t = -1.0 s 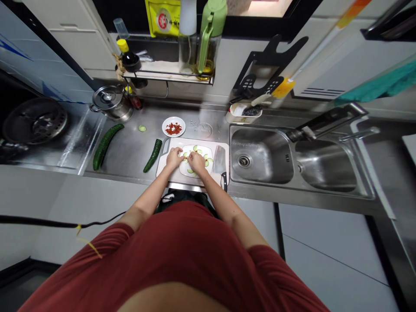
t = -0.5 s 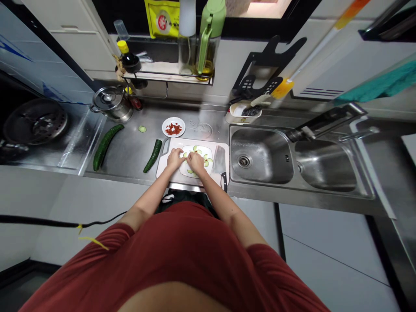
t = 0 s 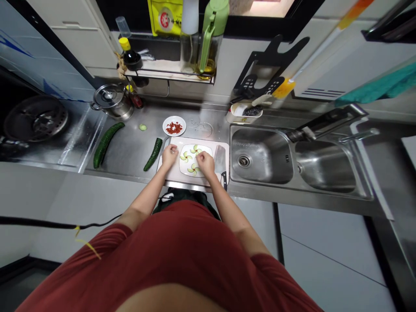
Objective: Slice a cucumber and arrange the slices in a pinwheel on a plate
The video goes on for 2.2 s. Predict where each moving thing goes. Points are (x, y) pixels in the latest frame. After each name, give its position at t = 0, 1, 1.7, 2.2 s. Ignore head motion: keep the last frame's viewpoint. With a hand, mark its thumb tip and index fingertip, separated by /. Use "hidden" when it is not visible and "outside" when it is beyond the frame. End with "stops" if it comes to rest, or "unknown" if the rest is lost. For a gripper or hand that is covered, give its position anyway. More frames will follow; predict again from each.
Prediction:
white plate with cucumber pinwheels: (196, 160) (196, 160) (197, 155) (200, 152)
left hand: (177, 152)/(177, 148) (182, 165)/(180, 160) (181, 160)/(179, 154) (183, 158)/(180, 151)
right hand: (198, 156)/(198, 157) (208, 172)/(212, 167) (210, 168)/(213, 162) (210, 162)/(211, 159)

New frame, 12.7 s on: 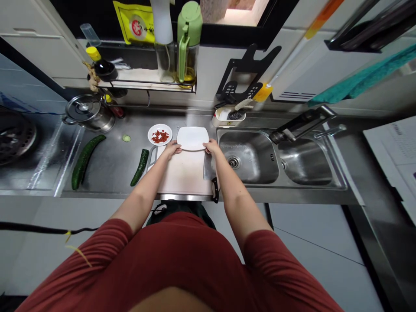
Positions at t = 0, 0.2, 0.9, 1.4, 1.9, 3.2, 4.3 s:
shorter cut cucumber: (140, 167) (140, 167) (140, 167) (140, 167) (140, 167) (139, 167) (162, 168)
left hand: (181, 146)/(180, 142) (181, 145)/(180, 141) (180, 145)/(179, 142) (181, 144)/(179, 140) (181, 144)/(179, 140) (150, 158)/(142, 154) (172, 167)/(172, 159)
right hand: (203, 145)/(204, 141) (202, 144)/(204, 140) (202, 143)/(207, 140) (202, 143)/(207, 140) (202, 143)/(207, 141) (211, 177)/(216, 176) (211, 177)/(216, 176)

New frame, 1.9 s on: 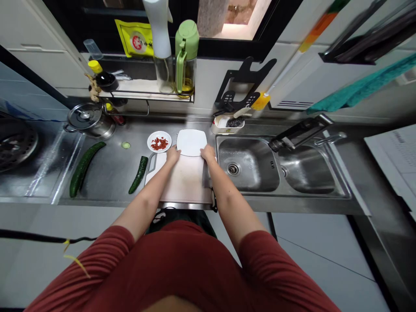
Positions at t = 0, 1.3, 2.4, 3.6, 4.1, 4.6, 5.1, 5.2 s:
shorter cut cucumber: (139, 175) (138, 174) (161, 175) (162, 181) stops
cleaver with black handle: (207, 179) (209, 177) (209, 177) (183, 174) (181, 174) (181, 175) (184, 180) (183, 179)
left hand: (180, 151)/(178, 146) (149, 165)/(140, 161) (171, 175)/(171, 167) (175, 177)/(179, 172) stops
right hand: (201, 150)/(206, 147) (210, 185)/(216, 183) (210, 184)/(215, 183) (189, 183)/(189, 182) (188, 185)/(187, 180) (189, 186)/(186, 182) (191, 193)/(189, 188) (191, 192)/(188, 187)

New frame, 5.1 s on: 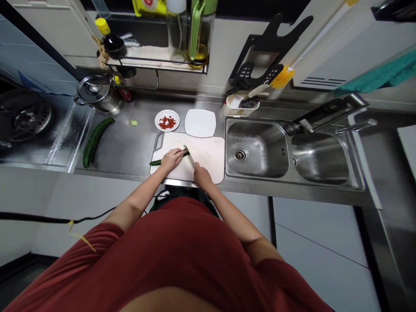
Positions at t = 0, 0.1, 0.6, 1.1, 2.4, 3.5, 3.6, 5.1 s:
cleaver with black handle: (190, 159) (190, 158) (187, 152) (189, 157) (187, 154) (188, 155) (187, 155) (186, 151)
right hand: (197, 172)/(195, 167) (196, 171)/(194, 166) (194, 165)/(191, 161) (196, 168)/(193, 164) (194, 165)/(191, 162) (194, 167)/(191, 164) (194, 167)/(191, 163) (191, 163)/(189, 158)

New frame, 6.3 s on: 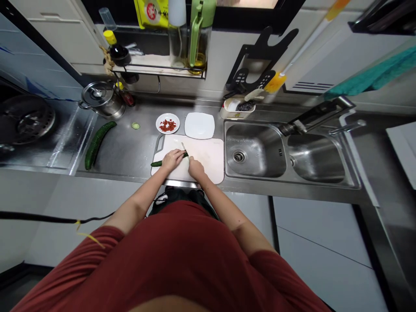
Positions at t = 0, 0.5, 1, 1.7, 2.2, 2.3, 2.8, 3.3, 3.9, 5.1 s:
cleaver with black handle: (187, 153) (190, 162) (187, 155) (193, 163) (198, 159) (198, 158) (198, 161) (198, 159) (201, 159) (192, 153)
thin round cucumber slice: hidden hidden hidden hidden (194, 153) (194, 153) (191, 154) (180, 144) (169, 139) (168, 138)
left hand: (182, 156)/(186, 152) (182, 155)/(186, 152) (182, 156)/(186, 152) (183, 155)/(186, 151) (180, 149)/(181, 144) (185, 149)/(184, 143) (192, 155)/(190, 152) (180, 145)/(178, 143) (166, 140)/(167, 136) (184, 155)/(185, 153)
right hand: (192, 166)/(190, 162) (197, 174)/(194, 169) (193, 166)/(190, 162) (199, 173)/(197, 169) (207, 167)/(204, 161) (207, 167)/(205, 160) (205, 167)/(202, 161) (208, 168)/(204, 162) (210, 169)/(207, 163) (196, 164)/(195, 164)

